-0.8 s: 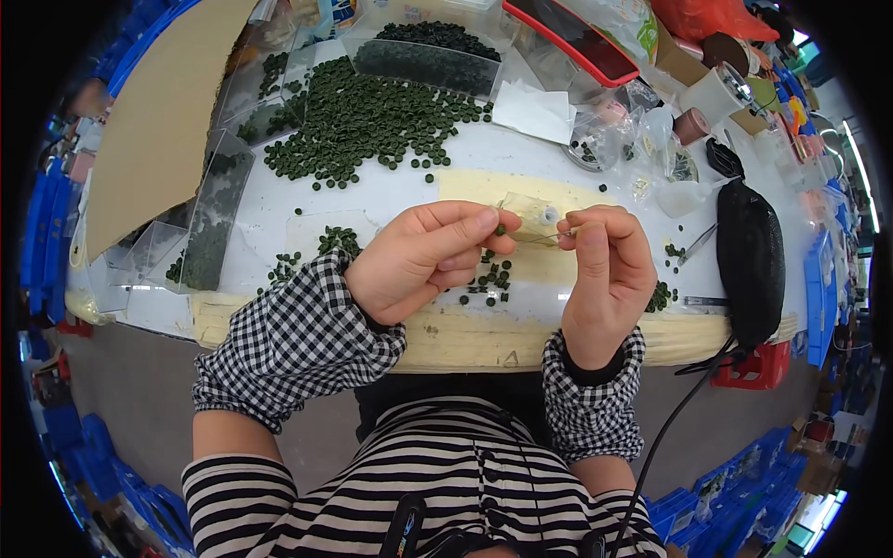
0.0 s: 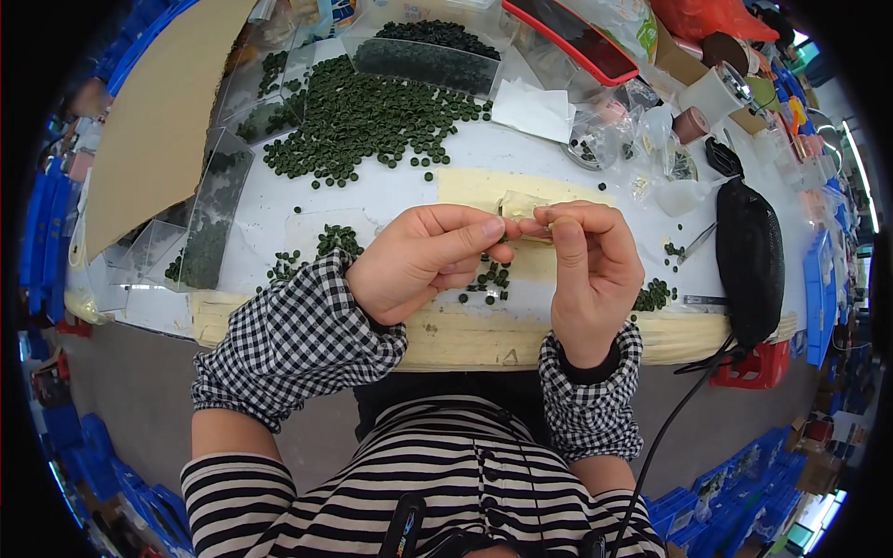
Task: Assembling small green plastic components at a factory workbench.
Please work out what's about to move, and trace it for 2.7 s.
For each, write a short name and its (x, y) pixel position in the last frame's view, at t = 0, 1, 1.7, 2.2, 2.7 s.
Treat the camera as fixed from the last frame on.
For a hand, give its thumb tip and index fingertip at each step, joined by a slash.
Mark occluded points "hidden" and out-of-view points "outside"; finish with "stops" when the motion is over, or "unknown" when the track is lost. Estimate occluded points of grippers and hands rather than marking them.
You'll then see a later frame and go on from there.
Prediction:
thin metal wire: (527, 237) (516, 230) (514, 217) (523, 232) hidden
left hand: (489, 221)/(515, 233) (483, 223)/(507, 216) (483, 216)/(502, 221) (495, 238)/(512, 235) (497, 242)/(512, 236)
right hand: (561, 223)/(553, 217) (646, 246)/(654, 237) (615, 270)/(621, 267) (539, 254)/(544, 233) (525, 260)/(529, 239)

